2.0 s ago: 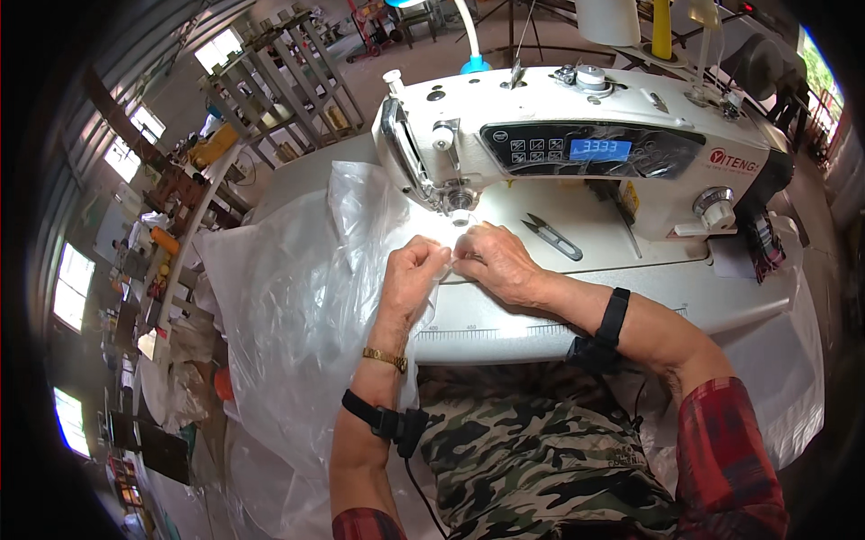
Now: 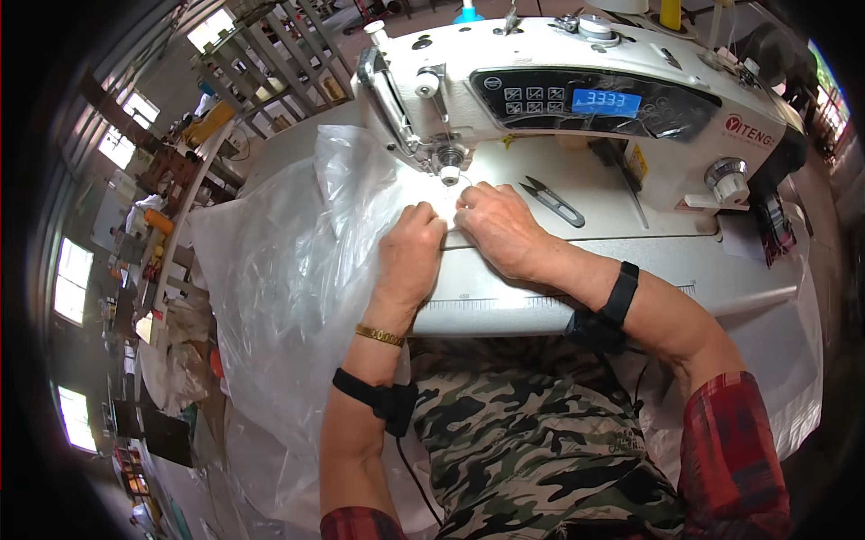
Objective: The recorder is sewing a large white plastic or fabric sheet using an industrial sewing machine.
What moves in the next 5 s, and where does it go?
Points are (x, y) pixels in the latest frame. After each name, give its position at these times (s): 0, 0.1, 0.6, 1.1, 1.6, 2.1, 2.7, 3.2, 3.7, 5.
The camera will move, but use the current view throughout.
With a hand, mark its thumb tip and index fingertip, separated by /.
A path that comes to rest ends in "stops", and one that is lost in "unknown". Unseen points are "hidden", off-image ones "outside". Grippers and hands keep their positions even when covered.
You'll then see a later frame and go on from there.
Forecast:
large translucent white plastic sheet: (291, 283) (292, 283) (291, 271) (286, 278) (286, 288) (283, 295) (325, 292) (317, 338) (293, 325) (323, 390)
left hand: (437, 230)/(441, 229) (431, 233)/(437, 231) (431, 220)/(432, 217) (430, 216)/(428, 211) (429, 216)/(433, 213) (427, 215)/(434, 206) (315, 268)/(296, 262) (242, 380)/(231, 379) (355, 364)/(339, 336) (437, 424)/(436, 415)
right hand: (469, 227)/(466, 226) (467, 229)/(465, 226) (472, 223)/(466, 215) (472, 219)/(469, 215) (475, 217)/(476, 213) (475, 214)/(467, 207) (474, 208)/(474, 197) (492, 296)/(489, 280) (419, 382)/(417, 378) (468, 314)/(449, 310)

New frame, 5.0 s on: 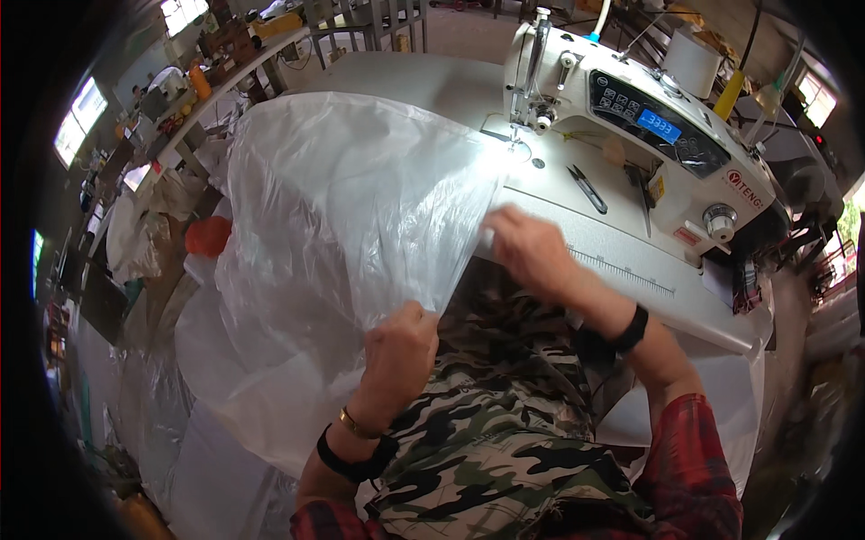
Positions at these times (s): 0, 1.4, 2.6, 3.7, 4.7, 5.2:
large translucent white plastic sheet: (338, 256) (370, 223) (357, 184) (337, 218) (358, 230) (352, 241)
left hand: (434, 330)/(436, 321) (480, 345)/(487, 329) (451, 182)/(449, 161) (395, 183)/(387, 162) (445, 333)/(442, 334) (446, 345)/(439, 349)
right hand: (501, 241)/(487, 231) (493, 201)/(507, 178) (518, 186)/(517, 172) (414, 313)/(425, 327) (443, 371)/(447, 377) (426, 392)/(437, 386)

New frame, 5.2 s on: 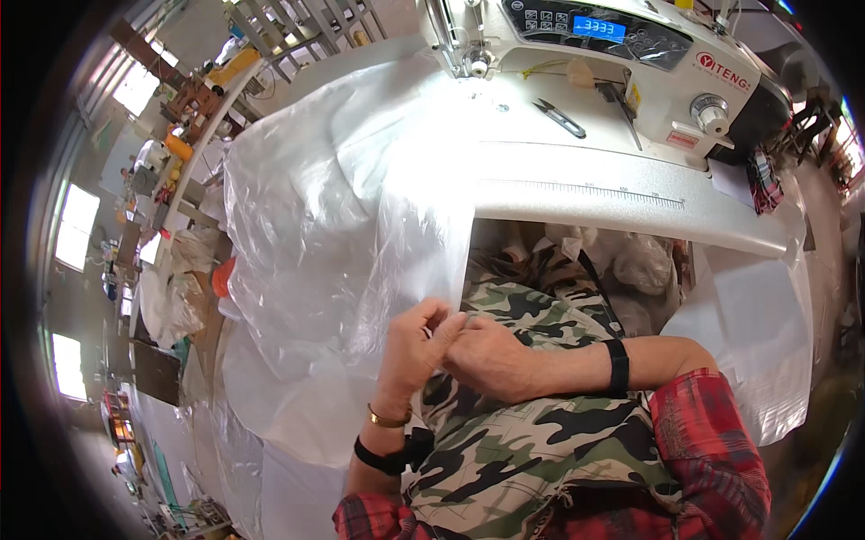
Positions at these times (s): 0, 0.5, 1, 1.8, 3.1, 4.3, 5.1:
large translucent white plastic sheet: (338, 243) (343, 223) (330, 253) (333, 263) (335, 170) (320, 213) (321, 212)
left hand: (452, 315)/(448, 320) (429, 316)/(430, 313) (447, 347)/(446, 345) (445, 367)/(446, 322) (465, 203)/(458, 206) (381, 186)/(371, 167) (380, 188)/(371, 166)
right hand: (448, 365)/(457, 357) (371, 307)/(357, 293) (492, 270)/(496, 262) (468, 143)/(467, 137) (465, 170)/(468, 142) (449, 286)/(443, 290) (415, 322)/(408, 319)

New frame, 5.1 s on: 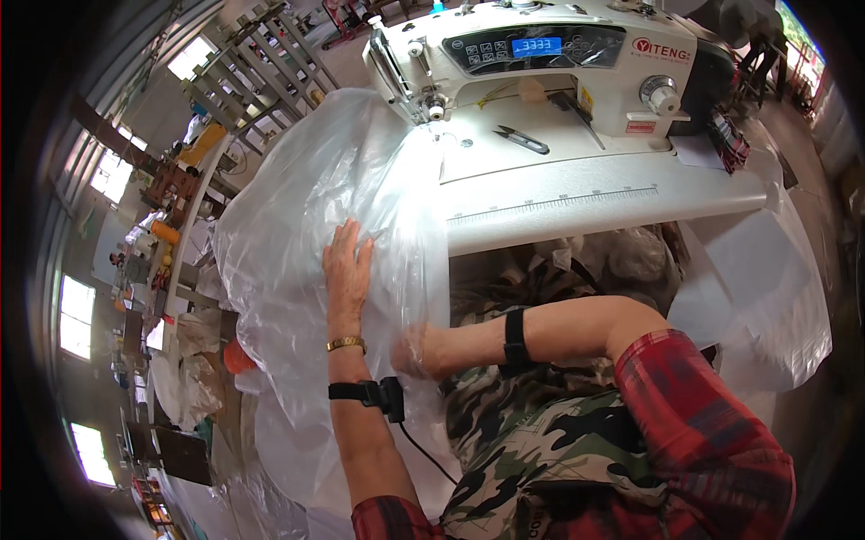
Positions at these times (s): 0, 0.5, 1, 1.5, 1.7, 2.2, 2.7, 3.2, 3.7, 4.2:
large translucent white plastic sheet: (318, 277) (359, 284) (350, 292) (355, 293) (360, 292) (361, 298) (363, 298) (351, 304) (349, 302) (340, 269)
left hand: (369, 243)/(355, 224) (369, 240)/(355, 222) (482, 326)/(472, 315) (480, 338)/(468, 331) (480, 335)/(466, 329) (482, 350)/(474, 339) (480, 346)/(482, 345) (477, 352)/(487, 350) (459, 355)/(461, 356) (439, 355)/(440, 357)
right hand: (429, 363)/(422, 362) (545, 370)/(544, 361) (509, 376)/(496, 359) (498, 377)/(493, 359) (497, 378)/(485, 359) (523, 357)/(516, 331) (507, 397)/(503, 386) (501, 411)/(500, 399) (487, 396)/(483, 387) (388, 398)/(379, 396)

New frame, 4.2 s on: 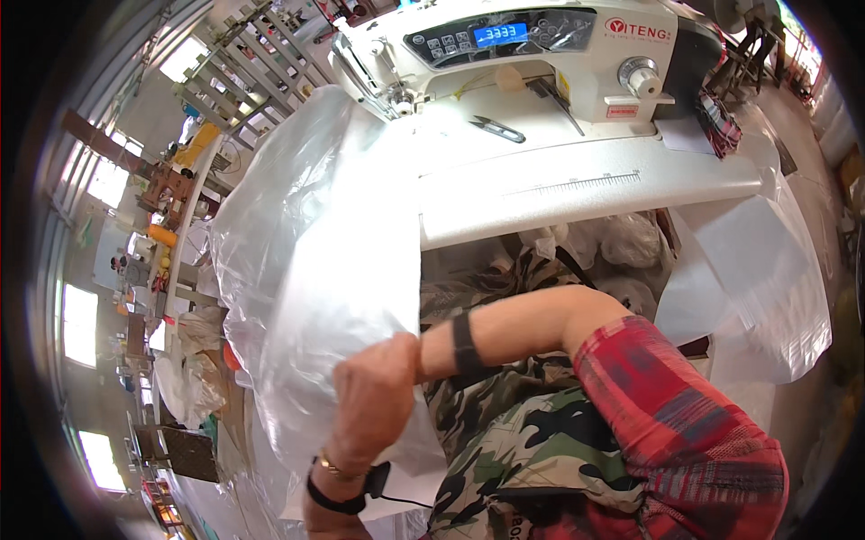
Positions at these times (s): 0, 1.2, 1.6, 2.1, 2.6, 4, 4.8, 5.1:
large translucent white plastic sheet: (318, 270) (318, 260) (319, 254) (306, 240) (303, 231) (293, 240) (288, 255) (290, 264)
black and silver thread snips: (497, 128) (497, 128) (497, 128) (497, 128) (497, 128) (450, 152) (410, 151) (483, 120)
left hand: (408, 351)/(409, 353) (457, 364)/(447, 338) (448, 343)/(448, 325) (423, 257)/(422, 246) (415, 192)/(409, 197) (372, 185)/(371, 176) (374, 182)/(373, 173) (388, 179)/(387, 175)
right hand: (371, 392)/(363, 390) (413, 194)/(415, 179) (412, 201)/(419, 177) (411, 212)/(410, 173) (423, 195)/(411, 178) (465, 161)/(467, 158) (431, 162)/(433, 158) (485, 139)/(492, 124)

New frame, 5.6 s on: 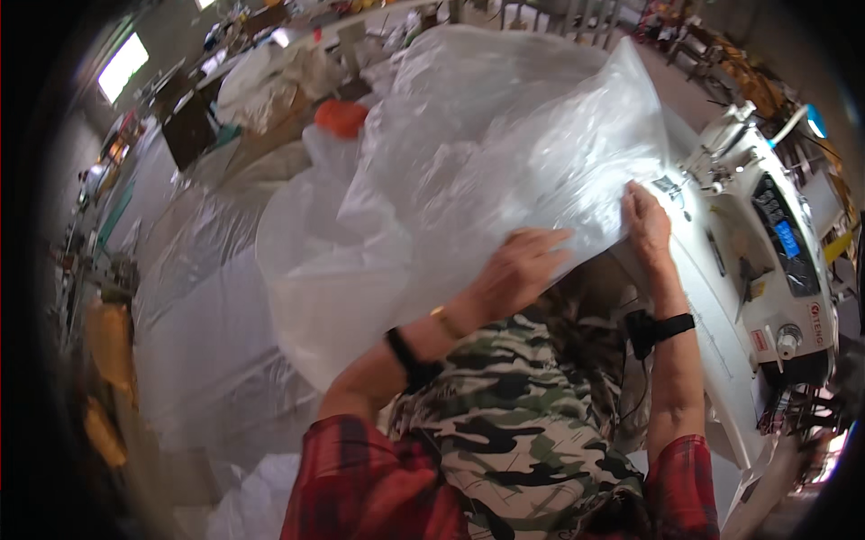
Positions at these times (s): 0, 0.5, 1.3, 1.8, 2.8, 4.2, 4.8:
large translucent white plastic sheet: (466, 189) (447, 221) (443, 198) (458, 174) (347, 222) (308, 337) (309, 297)
left hand: (544, 268)/(560, 250) (403, 341)/(354, 336) (377, 343)/(361, 344) (346, 296)/(357, 273) (337, 85)/(342, 50) (379, 309)/(372, 301) (121, 156)/(109, 153)
right hand: (625, 196)/(628, 187) (623, 193)/(630, 184) (632, 202)/(640, 192) (629, 192)/(639, 190) (469, 210)/(456, 183) (413, 321)/(426, 318) (415, 284)/(428, 284)

